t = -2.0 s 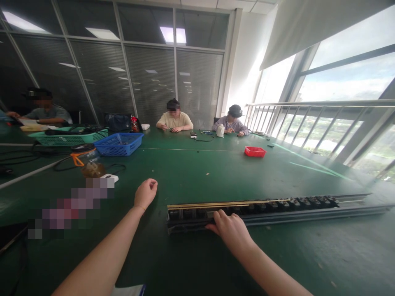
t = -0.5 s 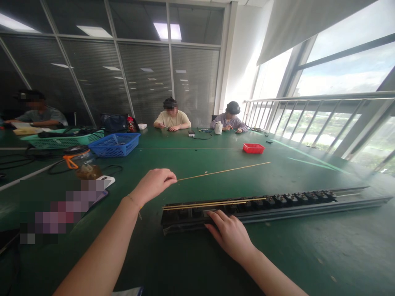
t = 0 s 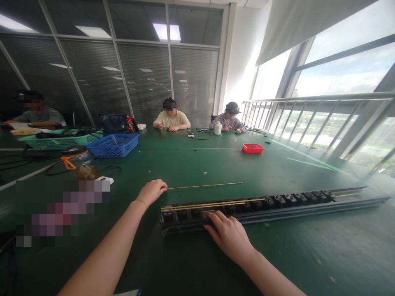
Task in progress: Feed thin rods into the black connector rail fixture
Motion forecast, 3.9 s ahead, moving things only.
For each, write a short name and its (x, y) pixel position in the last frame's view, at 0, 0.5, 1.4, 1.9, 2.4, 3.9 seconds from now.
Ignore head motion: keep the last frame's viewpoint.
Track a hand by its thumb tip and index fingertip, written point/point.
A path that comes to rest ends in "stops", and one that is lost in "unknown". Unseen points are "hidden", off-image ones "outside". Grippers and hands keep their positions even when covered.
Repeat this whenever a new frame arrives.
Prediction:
thin brass rod: (214, 203) (215, 204) (209, 181) (197, 190) stops
left hand: (167, 188)/(167, 192) (179, 205)/(177, 207) (174, 185)/(173, 190) (170, 193)/(170, 196) (171, 173)/(171, 174) (163, 178)/(163, 180)

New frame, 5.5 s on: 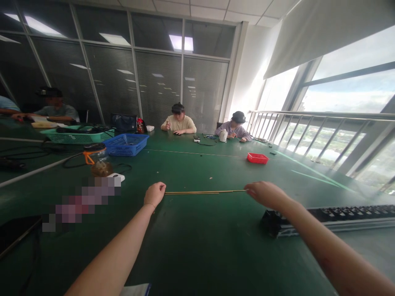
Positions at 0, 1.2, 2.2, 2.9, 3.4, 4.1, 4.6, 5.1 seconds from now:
black connector rail fixture: (370, 219) (370, 219) (370, 219) (370, 219) (370, 219) (327, 216) (281, 215) (280, 215)
thin brass rod: (204, 192) (251, 184) (314, 211) (315, 209) (213, 203) stops
thin brass rod: (206, 192) (254, 182) (319, 210) (321, 209) (322, 209) (322, 209) (322, 209) (220, 203)
thin brass rod: (200, 193) (249, 187) (311, 211) (313, 209) (213, 204) stops
left hand: (165, 186)/(166, 188) (167, 186)/(167, 188) (167, 187)/(168, 188) (167, 187)/(168, 189) (167, 187)/(167, 189) (168, 187)/(168, 189) (169, 186)/(168, 188) (192, 199)/(190, 199)
right hand: (236, 192)/(236, 192) (261, 187)/(247, 181) (318, 224)/(303, 208) (314, 223)/(300, 206) (313, 232)/(310, 213) (250, 223)/(261, 223) (207, 222)/(213, 222) (215, 220)/(213, 214)

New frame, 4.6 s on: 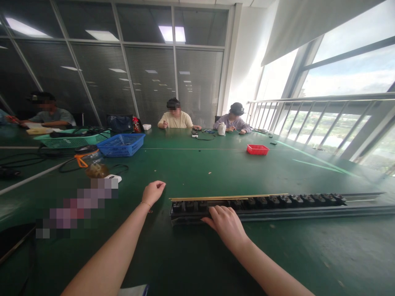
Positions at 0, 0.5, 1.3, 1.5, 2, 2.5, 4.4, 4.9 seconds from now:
thin brass rod: (219, 197) (219, 197) (224, 193) (224, 184) (213, 189) stops
left hand: (165, 184)/(166, 186) (187, 197)/(186, 197) (187, 190)/(186, 193) (182, 180)/(181, 184) (177, 190)/(177, 193) (177, 179)/(177, 181) (178, 182)/(178, 184) (186, 201)/(186, 203)
right hand: (205, 219)/(212, 218) (213, 217)/(210, 210) (213, 220)/(210, 212) (213, 220)/(210, 212) (213, 220)/(209, 211) (213, 220)/(210, 211) (217, 256)/(204, 259) (216, 220)/(212, 211)

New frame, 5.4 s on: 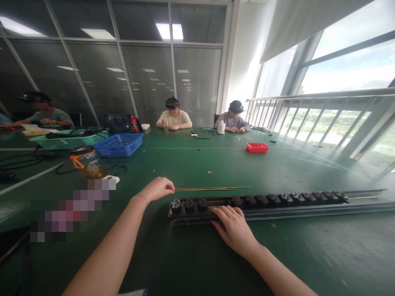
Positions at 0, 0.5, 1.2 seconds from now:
left hand: (174, 192)/(174, 193) (174, 191)/(175, 188) (157, 195)/(165, 193)

